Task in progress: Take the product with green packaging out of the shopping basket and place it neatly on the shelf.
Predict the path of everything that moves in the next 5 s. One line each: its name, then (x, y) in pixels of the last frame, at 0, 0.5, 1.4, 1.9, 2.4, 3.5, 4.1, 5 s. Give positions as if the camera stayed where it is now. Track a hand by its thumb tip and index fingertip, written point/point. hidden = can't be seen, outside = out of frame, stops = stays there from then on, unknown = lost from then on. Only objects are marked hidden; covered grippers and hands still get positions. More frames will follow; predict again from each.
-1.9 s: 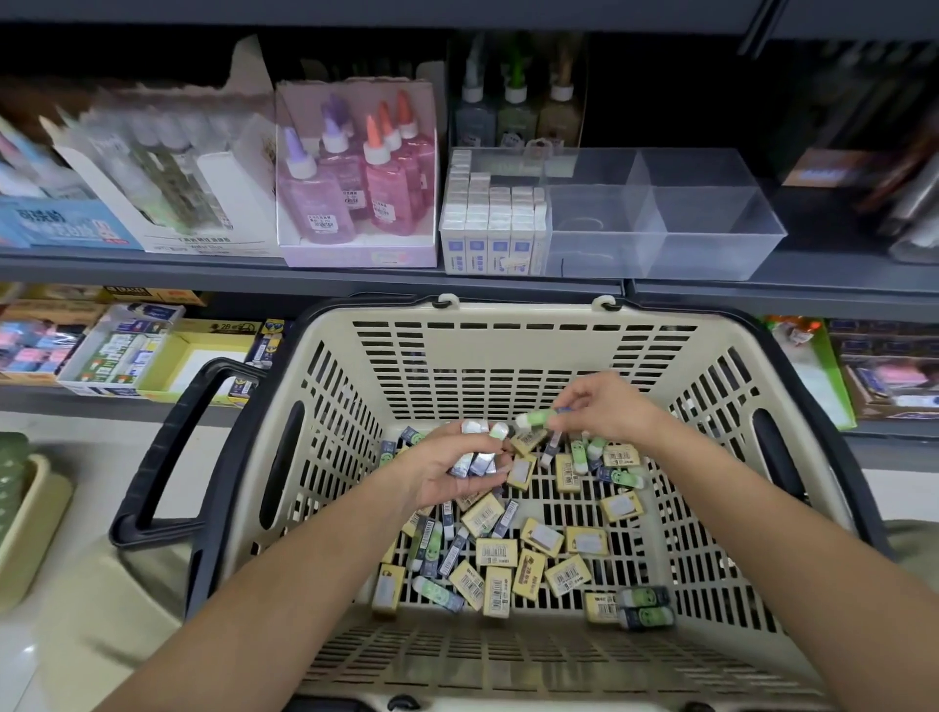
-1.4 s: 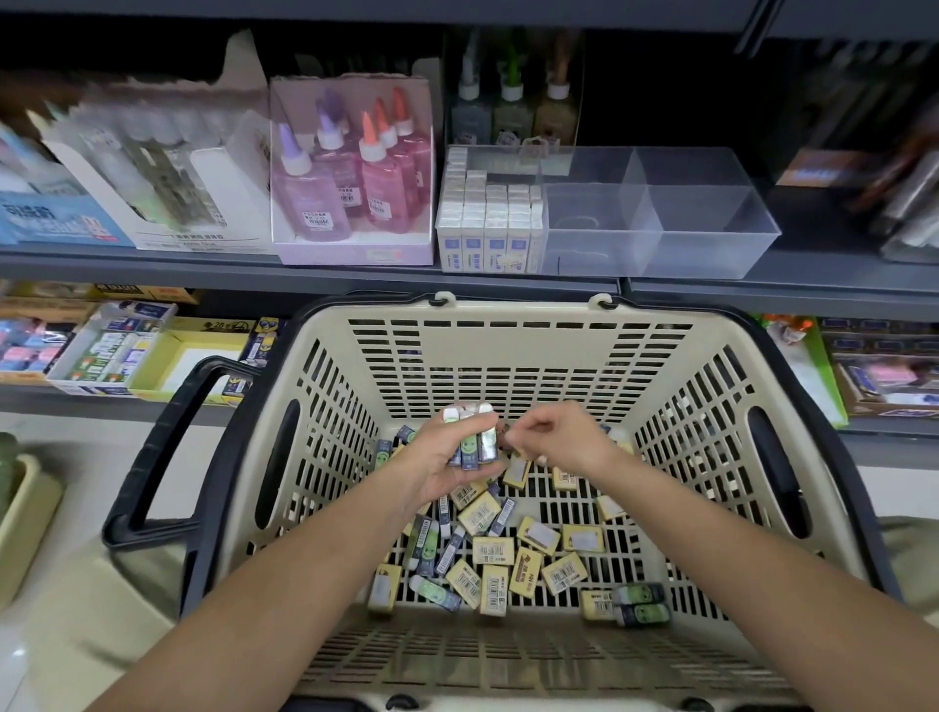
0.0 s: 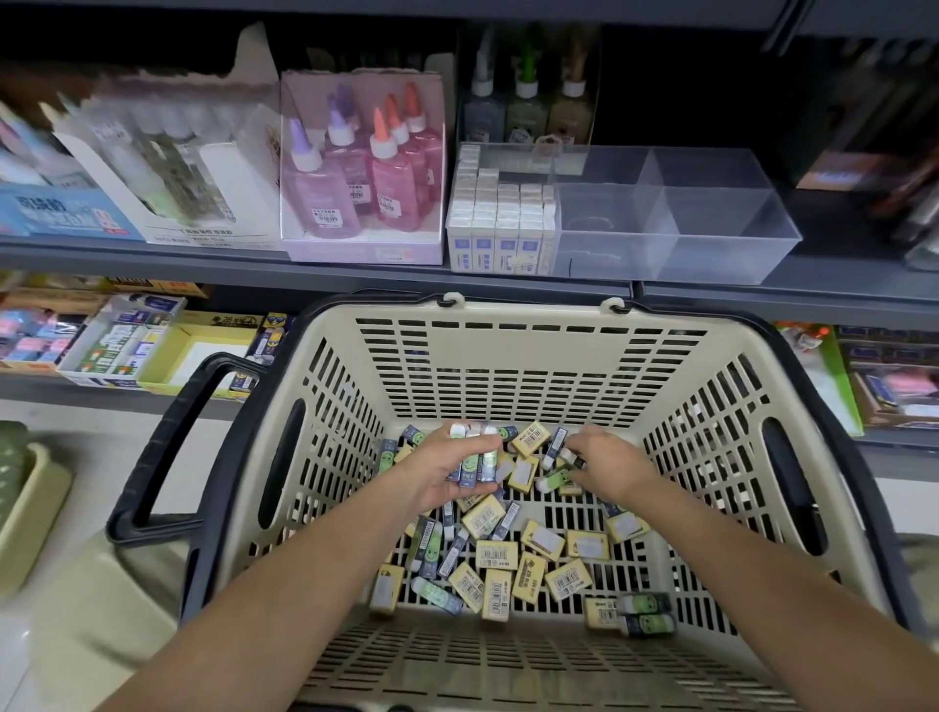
bunch of green and navy erasers: (472, 455) (479, 423) (490, 256) (494, 242) (530, 247) (528, 253) (500, 252) (522, 255)
green and navy eraser: (555, 480) (532, 431) (623, 177) (580, 216) (596, 193) stops
green and navy eraser: hidden hidden hidden hidden hidden (554, 243) (582, 198) hidden
left hand: (505, 443)/(490, 433) (506, 422)/(501, 409) (517, 241)/(492, 219) (519, 224)/(490, 203) (570, 238)/(544, 214) (560, 252)/(546, 225) (534, 244)/(526, 222) (570, 251)/(550, 228)
right hand: (568, 471)/(568, 460) (503, 439)/(518, 445) (599, 199)/(602, 194) (562, 241)/(560, 241) (570, 220)/(561, 224) (556, 213)/(550, 220) (583, 183)/(581, 179) (544, 232)/(549, 243)

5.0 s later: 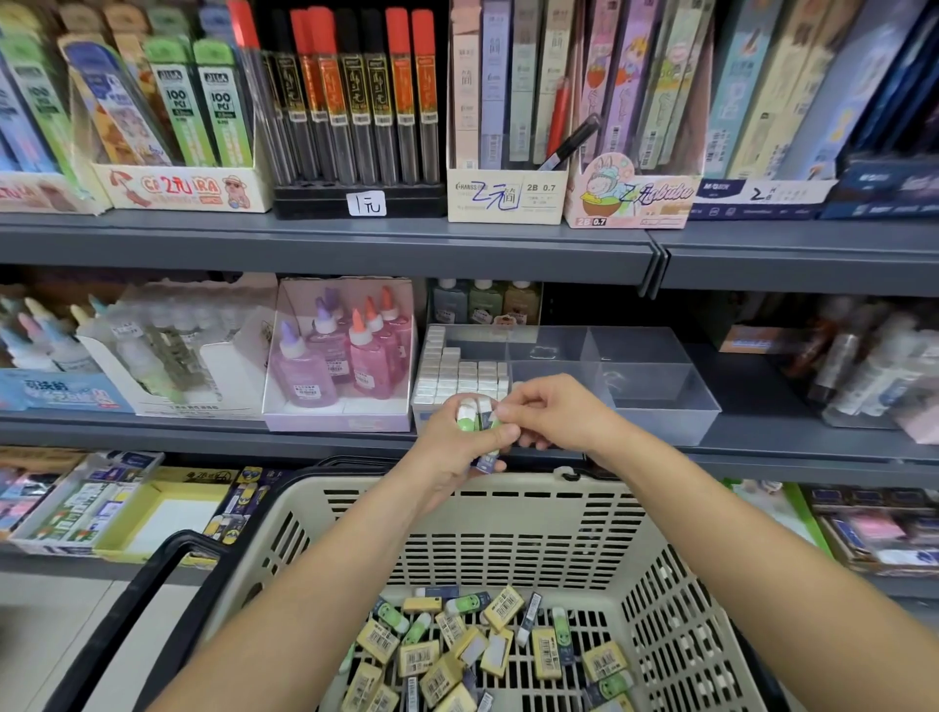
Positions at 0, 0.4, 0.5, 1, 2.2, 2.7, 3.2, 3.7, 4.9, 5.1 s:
bunch of green and navy erasers: (477, 432) (463, 417) (459, 413) (461, 412) (446, 406) (467, 401) hidden hidden hidden hidden
green and navy eraser: (487, 426) (545, 358) (535, 364) (519, 383) hidden hidden hidden hidden hidden hidden
green and navy eraser: hidden hidden hidden hidden hidden hidden (548, 380) (535, 416) stops
green and navy eraser: hidden hidden hidden hidden hidden hidden hidden (473, 398) (536, 398) (536, 397)
left hand: (518, 429)/(501, 407) (485, 407)/(478, 400) (480, 406)/(471, 396) (482, 409)/(474, 402) (471, 406)/(463, 396) (492, 403)/(491, 397) (463, 385)/(465, 401) (478, 406)/(480, 388) (428, 407)/(422, 385) (424, 407)/(421, 388)
right hand: (495, 412)/(500, 421) (552, 345)/(553, 345) (542, 350)/(542, 351) (528, 372)/(519, 370) (525, 365)/(523, 362) (524, 355)/(513, 361) (548, 362)/(551, 366) (546, 387)/(533, 394) (519, 406)/(526, 406) (520, 432)/(528, 404)

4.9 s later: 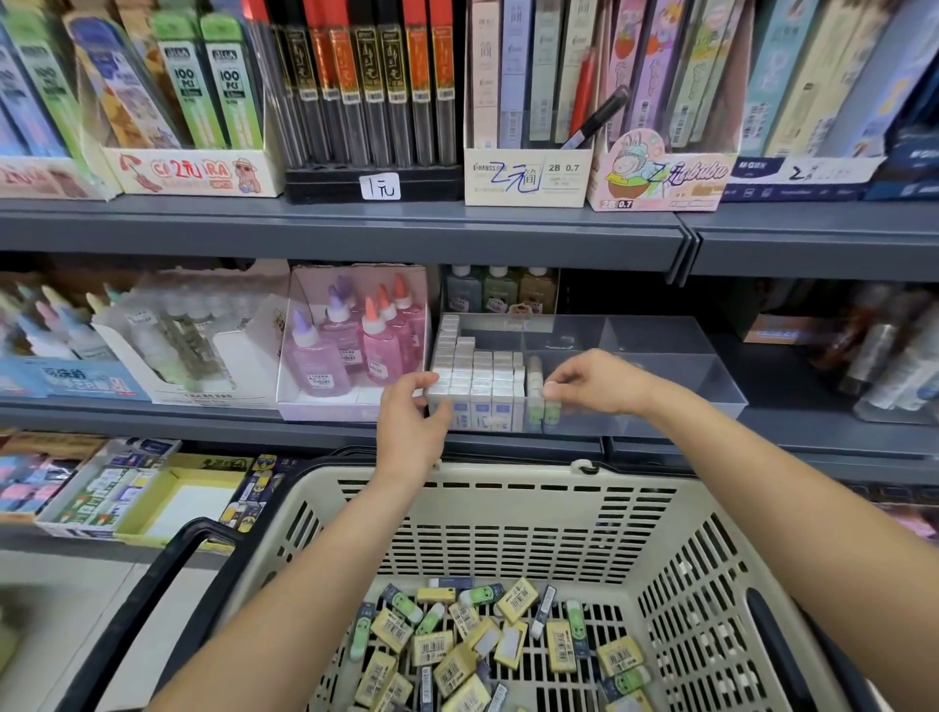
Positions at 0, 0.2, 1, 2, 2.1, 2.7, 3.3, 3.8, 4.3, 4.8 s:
bunch of green and navy erasers: hidden hidden (406, 605) (429, 607) (430, 607) (451, 656) (437, 696) (454, 608) (405, 608) (415, 605)
green and navy eraser: hidden hidden hidden hidden hidden hidden hidden hidden (450, 587) (469, 596)
left hand: (442, 398)/(436, 375) (438, 397)/(435, 378) (410, 611)/(410, 587) (431, 606)/(418, 608) (440, 612)/(423, 605) (456, 677)/(449, 651) (435, 708)/(430, 677) (479, 601)/(482, 604) (433, 625)/(431, 607) (444, 616)/(440, 605)
right hand: (535, 397)/(543, 397) (537, 424)/(544, 395) (489, 630)/(473, 593) (491, 653)/(520, 651) (497, 646)/(519, 643) (491, 656)/(493, 642) (489, 675)/(493, 660) (453, 643)/(465, 626) (474, 600)/(461, 582) (478, 608)/(480, 606)

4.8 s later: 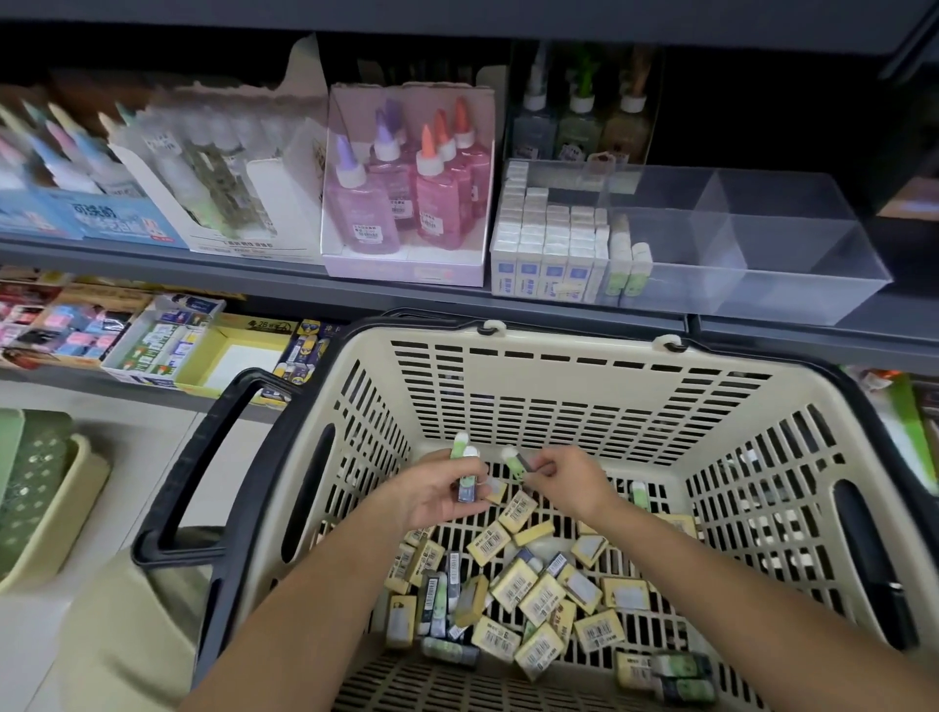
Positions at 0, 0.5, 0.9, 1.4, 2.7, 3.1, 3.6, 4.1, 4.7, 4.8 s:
bunch of green and navy erasers: (465, 467) (496, 464) (491, 483) (501, 488) (513, 480) (509, 473) (534, 408) (570, 284) (552, 273) (558, 274)
green and navy eraser: hidden hidden hidden hidden hidden (600, 517) (592, 427) (671, 281) (637, 247) (637, 247)
left hand: (494, 479)/(488, 469) (517, 469)/(510, 459) (514, 491)/(507, 476) (528, 501)/(526, 483) (542, 486)/(530, 469) (540, 483)/(526, 465) (559, 422)/(551, 393) (590, 291)/(581, 262) (576, 280)/(565, 254) (581, 281)/(571, 257)
right hand: (525, 475)/(527, 473) (531, 503)/(530, 506) (570, 560)/(548, 536) (567, 573)/(558, 554) (598, 535)/(598, 472) (597, 548)/(594, 505) (600, 447)/(591, 428) (688, 277)/(683, 256) (639, 234)/(632, 236) (649, 229)/(635, 237)

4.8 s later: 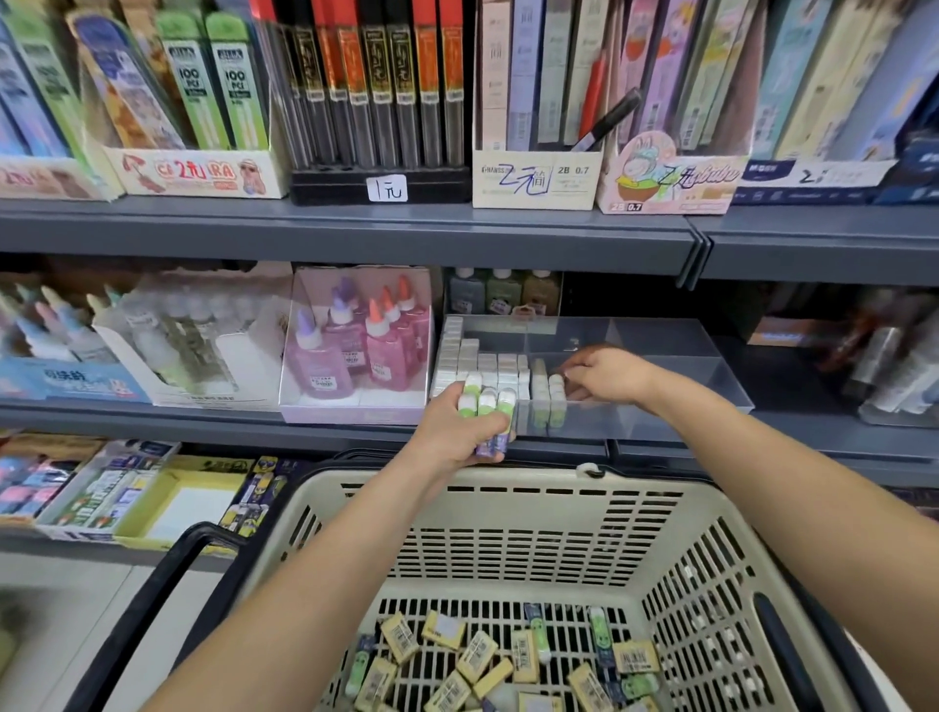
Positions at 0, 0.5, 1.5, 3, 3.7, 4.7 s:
bunch of green and navy erasers: (487, 415) (504, 412) (496, 393) (476, 394) (528, 415) (507, 411)
green and navy eraser: hidden hidden hidden hidden (552, 407) (573, 412)
left hand: (507, 421)/(497, 400) (531, 417)/(518, 396) (519, 392)/(513, 384) (494, 390)/(494, 389) (544, 411)/(548, 402) (530, 415)/(527, 400)
right hand: (564, 369)/(555, 374) (536, 372)/(536, 384) (556, 351)/(550, 358) (571, 363)/(561, 358) (562, 378)/(554, 386) (582, 371)/(575, 384)

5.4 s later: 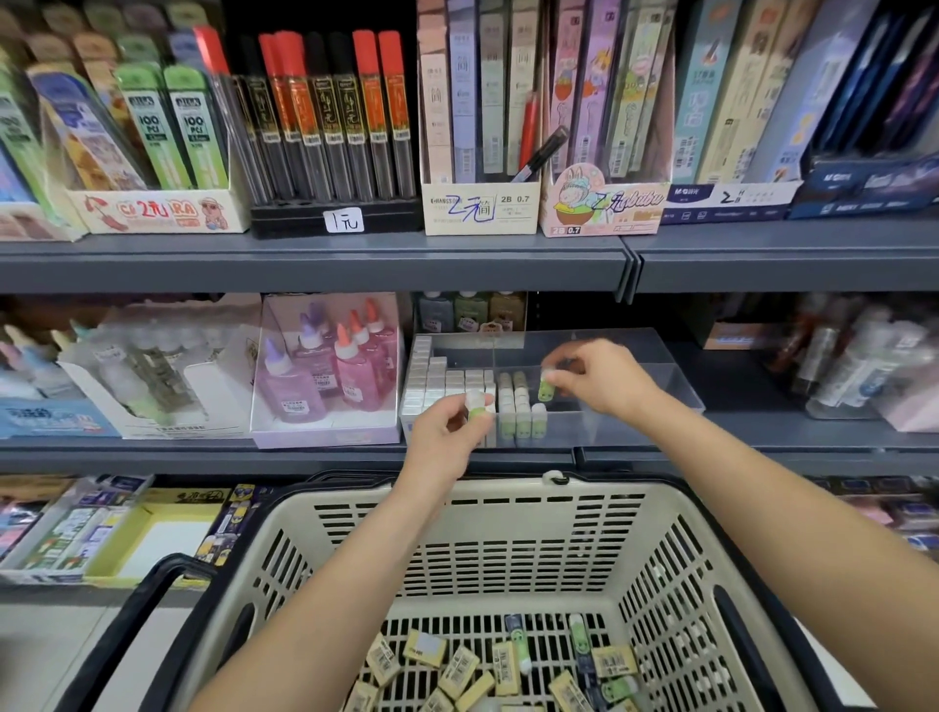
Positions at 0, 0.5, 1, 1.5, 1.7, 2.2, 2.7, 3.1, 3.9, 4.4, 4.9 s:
green and navy eraser: (477, 407) (486, 414) (548, 374) (538, 393) (537, 393) hidden hidden hidden hidden hidden hidden
green and navy eraser: hidden hidden hidden hidden hidden hidden hidden hidden (423, 664) (424, 650) (405, 608)
green and navy eraser: hidden hidden hidden hidden hidden hidden hidden hidden hidden outside (458, 628)
left hand: (487, 414)/(489, 408) (490, 429)/(485, 406) (469, 401)/(472, 384) (438, 417)/(418, 385) (435, 418)/(421, 386) (456, 564)/(457, 540) (352, 655)/(360, 631) outside/(363, 678) (438, 667)/(431, 649) (433, 651)/(431, 632) (417, 620)/(418, 604)
right hand: (543, 371)/(541, 370) (537, 376)/(535, 390) (557, 356)/(554, 360) (537, 384)/(533, 388) (543, 391)/(537, 389) (495, 555)/(488, 538) (478, 698)/(466, 675) (509, 660)/(499, 626) outside/(469, 706) outside (463, 647)/(468, 637)

